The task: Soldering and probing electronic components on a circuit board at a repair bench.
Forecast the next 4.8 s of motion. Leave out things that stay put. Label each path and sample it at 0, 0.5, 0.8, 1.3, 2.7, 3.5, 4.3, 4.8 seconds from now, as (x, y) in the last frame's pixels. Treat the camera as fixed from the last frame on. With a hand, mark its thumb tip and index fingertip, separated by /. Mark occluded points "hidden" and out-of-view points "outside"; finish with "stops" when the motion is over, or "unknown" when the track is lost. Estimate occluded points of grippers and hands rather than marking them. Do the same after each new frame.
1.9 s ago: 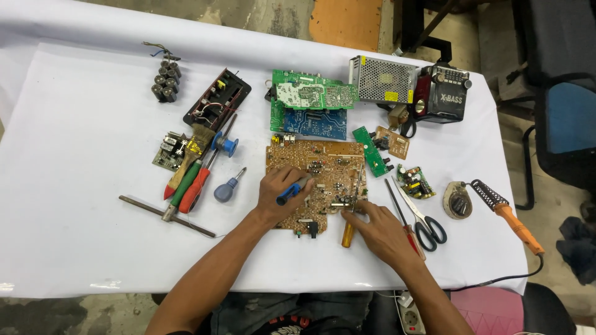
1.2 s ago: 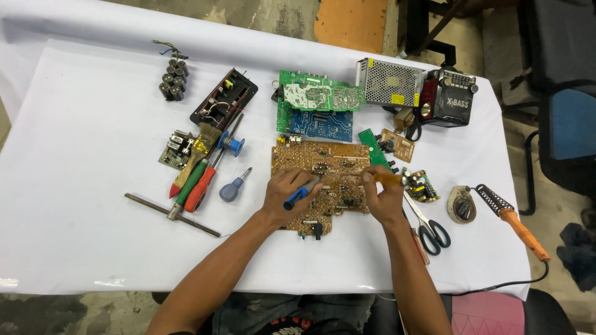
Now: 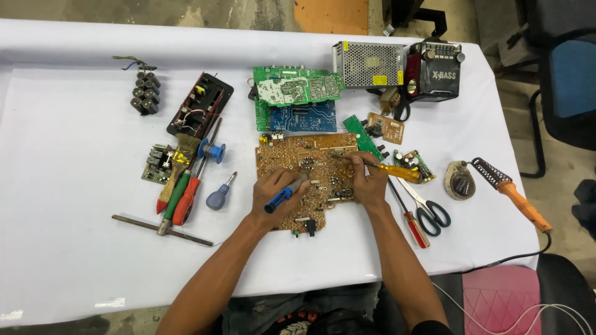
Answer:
blue and silver desoldering pump: (286, 193) (284, 193) (285, 193) (287, 196) (278, 191) (273, 185) (277, 172) (277, 176)
amber-handled screwdriver: (380, 167) (382, 173) (380, 169) (373, 170) (369, 170) (360, 177) stops
left hand: (307, 182)/(300, 182) (306, 181)/(299, 178) (306, 181)/(299, 179) (310, 183)/(304, 180) (302, 179)/(296, 175) (296, 176)/(287, 173) (294, 170)/(290, 160) (294, 170)/(289, 163)
right hand: (356, 155)/(345, 159) (358, 158)/(348, 163) (359, 158)/(349, 163) (344, 165)/(339, 174) (344, 163)/(337, 168) (336, 169)/(331, 172) stops

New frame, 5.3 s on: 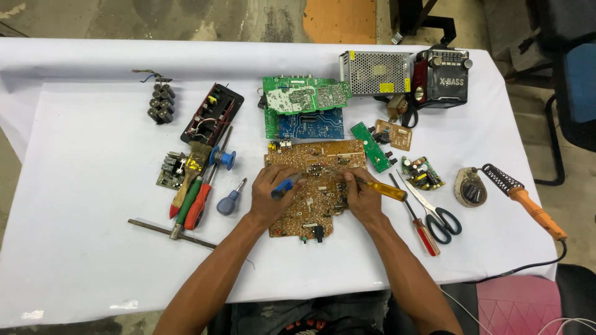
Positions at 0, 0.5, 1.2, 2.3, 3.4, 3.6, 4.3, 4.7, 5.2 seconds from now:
blue and silver desoldering pump: (288, 184) (287, 183) (285, 182) (296, 196) (295, 198) (295, 197) (295, 198) (292, 198) (289, 193)
left hand: (303, 177)/(300, 169) (303, 177)/(300, 168) (303, 175)/(300, 170) (314, 191)/(312, 182) (314, 192)/(313, 182) (314, 191)/(313, 182) (315, 193)/(312, 182) (313, 190)/(311, 180) (309, 182)/(305, 171)

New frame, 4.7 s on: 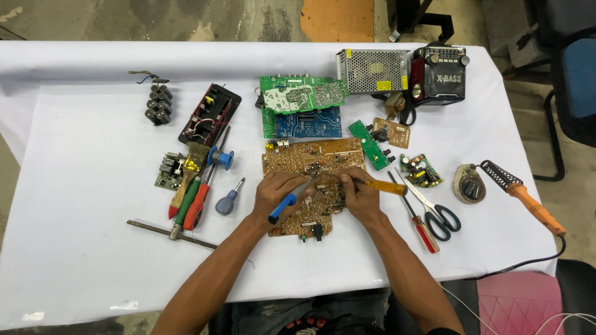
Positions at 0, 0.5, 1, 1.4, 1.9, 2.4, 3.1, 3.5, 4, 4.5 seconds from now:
blue and silver desoldering pump: (291, 198) (287, 194) (285, 187) (285, 189) (286, 194) (291, 195) (291, 195) (291, 195) (291, 198) (291, 200)
left hand: (311, 190)/(309, 180) (307, 182)/(303, 171) (302, 178)/(299, 170) (304, 178)/(300, 171) (306, 183)/(302, 177) (311, 189)/(307, 182) stops

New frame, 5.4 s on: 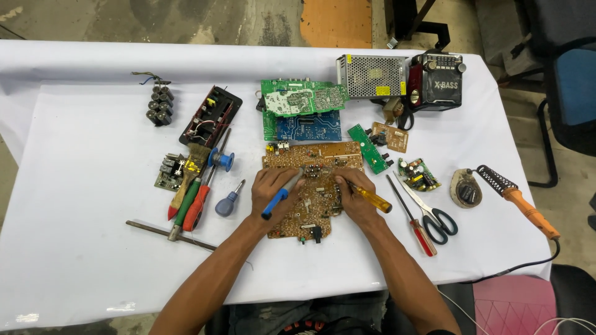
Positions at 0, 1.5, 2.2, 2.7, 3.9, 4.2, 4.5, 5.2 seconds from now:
blue and silver desoldering pump: (283, 193) (283, 190) (291, 202) stops
left hand: (302, 181)/(300, 172) (302, 179)/(299, 171) (312, 193)/(310, 184) stops
right hand: (337, 174)/(332, 173) (335, 181)/(332, 186) (334, 178)/(329, 184) (339, 178)/(334, 183) stops

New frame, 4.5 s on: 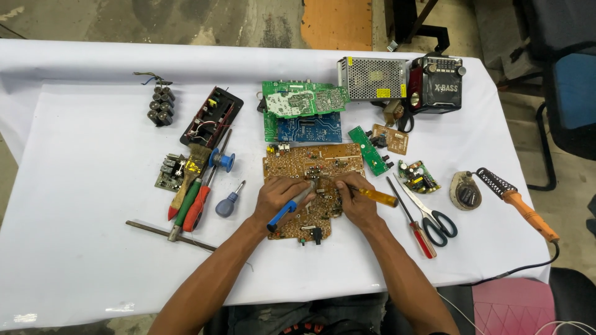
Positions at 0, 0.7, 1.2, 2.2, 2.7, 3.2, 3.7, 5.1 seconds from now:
amber-handled screwdriver: (358, 191) (359, 190) (360, 190) (363, 188) (371, 187) (368, 185) (369, 182) (359, 191)
right hand: (337, 179)/(332, 183) (338, 179)/(333, 182) (338, 178)/(334, 183) (341, 179)/(337, 185) (351, 174)/(343, 179) (350, 173)/(342, 177) (351, 174)/(343, 178) (339, 178)/(332, 180)

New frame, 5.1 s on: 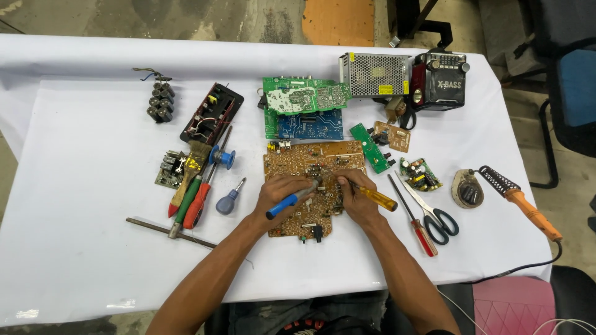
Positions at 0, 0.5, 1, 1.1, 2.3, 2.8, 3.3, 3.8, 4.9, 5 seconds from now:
blue and silver desoldering pump: (292, 199) (288, 196) (286, 191) (284, 191) (285, 185) (285, 188) (287, 194) (288, 194) stops
left hand: (312, 194)/(312, 186) (310, 188)/(305, 180) (306, 181)/(302, 175) (306, 181)/(301, 175) (301, 176)/(297, 173) (303, 179)/(298, 174) (306, 183)/(300, 179) (306, 183)/(300, 179) (310, 193)/(304, 190) (310, 192)/(303, 191)
right hand: (339, 175)/(333, 177) (340, 173)/(332, 175) (334, 174)/(328, 174) (333, 174)/(328, 175) (326, 179)/(320, 180) (333, 180)/(328, 184) (331, 180)/(326, 185) (335, 175)/(330, 180) (329, 184)/(326, 187) (335, 182)/(330, 186)

